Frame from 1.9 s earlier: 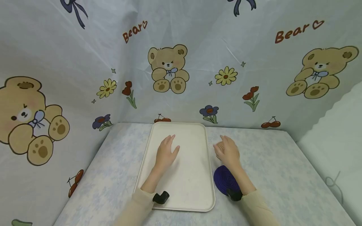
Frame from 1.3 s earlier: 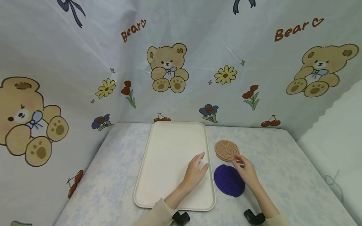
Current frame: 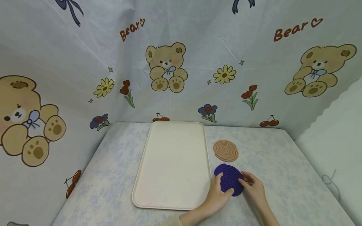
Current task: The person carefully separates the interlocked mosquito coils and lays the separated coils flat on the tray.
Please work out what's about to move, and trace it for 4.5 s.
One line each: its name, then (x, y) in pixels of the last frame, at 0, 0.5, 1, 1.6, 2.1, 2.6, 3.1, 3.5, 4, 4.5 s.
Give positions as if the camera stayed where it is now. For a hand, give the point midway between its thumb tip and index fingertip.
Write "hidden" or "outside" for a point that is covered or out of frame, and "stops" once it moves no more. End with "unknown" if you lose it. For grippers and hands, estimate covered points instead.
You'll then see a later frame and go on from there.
purple mosquito coil: (230, 180) (230, 177) (214, 157) (198, 140) (198, 139) (194, 138) (195, 137) (192, 139) (190, 141) (189, 141)
purple mosquito coil: (230, 180) (230, 177) (214, 157) (198, 140) (198, 139) (195, 138) (196, 137) (192, 139) stops
left hand: (231, 181) (224, 176) (208, 158) (191, 145) (199, 148) (197, 147) (199, 147) (196, 151) (193, 152) (192, 151)
right hand: (244, 176) (244, 173) (229, 154) (211, 136) (206, 142) (200, 141) (199, 142) (194, 146) (192, 150) (192, 150)

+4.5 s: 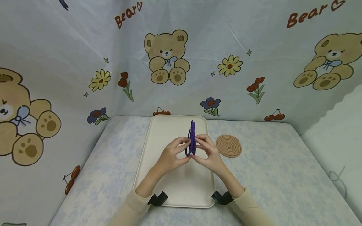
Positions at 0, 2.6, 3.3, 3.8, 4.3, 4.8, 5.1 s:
purple mosquito coil: (191, 139) (190, 153) (189, 161) (191, 161) (188, 153) (187, 150) (192, 154)
purple mosquito coil: (193, 139) hidden (198, 163) (200, 163) (195, 154) (190, 150) (195, 154)
left hand: (194, 149) (189, 151) (190, 153) (189, 153) (184, 147) (184, 146) (189, 150)

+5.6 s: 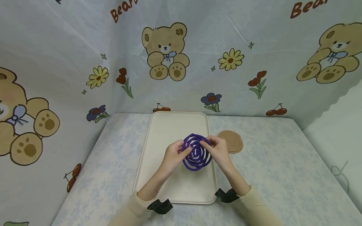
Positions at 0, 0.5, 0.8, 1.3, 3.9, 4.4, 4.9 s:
purple mosquito coil: (196, 152) (193, 150) (191, 160) (188, 154) (187, 150) (191, 160) (186, 146)
purple mosquito coil: (198, 152) (196, 150) (194, 161) (192, 155) (193, 151) (195, 161) (190, 148)
left hand: (193, 148) (190, 146) (191, 150) (186, 143) (184, 143) (191, 152) (182, 141)

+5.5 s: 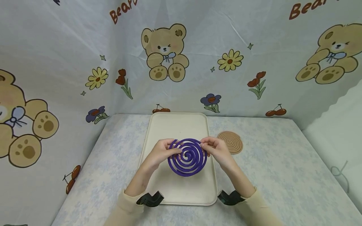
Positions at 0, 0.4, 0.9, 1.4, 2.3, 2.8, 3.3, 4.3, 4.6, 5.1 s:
purple mosquito coil: (186, 157) (183, 153) (178, 146) (180, 145) (171, 132) (168, 129) (161, 133) (163, 134) stops
purple mosquito coil: (189, 157) (188, 153) (182, 148) (186, 148) (195, 137) (198, 136) (199, 136) (199, 136) (195, 134) (189, 136)
left hand: (184, 147) (181, 143) (173, 136) (177, 141) (166, 131) (159, 127) (154, 132) (154, 133) (156, 131) (156, 130)
right hand: (203, 145) (202, 145) (199, 147) (202, 144) (213, 136) (216, 134) (216, 134) (216, 134) (211, 133) (204, 133)

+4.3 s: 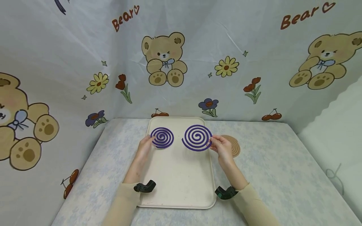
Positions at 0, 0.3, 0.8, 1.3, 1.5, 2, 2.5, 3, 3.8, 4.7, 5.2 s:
purple mosquito coil: (197, 137) (193, 137) (186, 139) (188, 141) (195, 139) stops
tan interlocked mosquito coils: (234, 144) (234, 144) (234, 144) (234, 144) (234, 144) (234, 144) (234, 147) (235, 147) (237, 150) (219, 142) (206, 142)
left hand: (153, 137) (155, 134) (155, 133) (156, 133) (161, 135) (195, 139) (219, 143) (224, 142) (225, 146) (200, 136) (193, 144)
right hand: (213, 137) (209, 136) (202, 136) (204, 137) (210, 136) (231, 137) (243, 141) (243, 143) (244, 143) (224, 138) (207, 140)

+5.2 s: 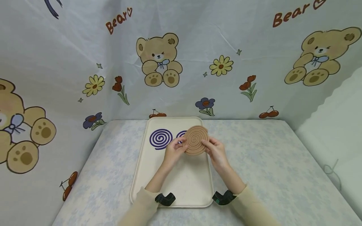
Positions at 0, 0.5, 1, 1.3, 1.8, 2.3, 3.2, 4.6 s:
tan interlocked mosquito coils: (196, 140) (193, 143) (190, 145) (190, 144) (190, 143) (188, 142) (190, 151) (187, 153)
left hand: (190, 143) (193, 150) (191, 149) (191, 147) (192, 146) (188, 147) (181, 141) (180, 143)
right hand: (203, 139) (199, 142) (197, 143) (196, 144) (193, 145) (196, 144) (204, 141) (203, 143)

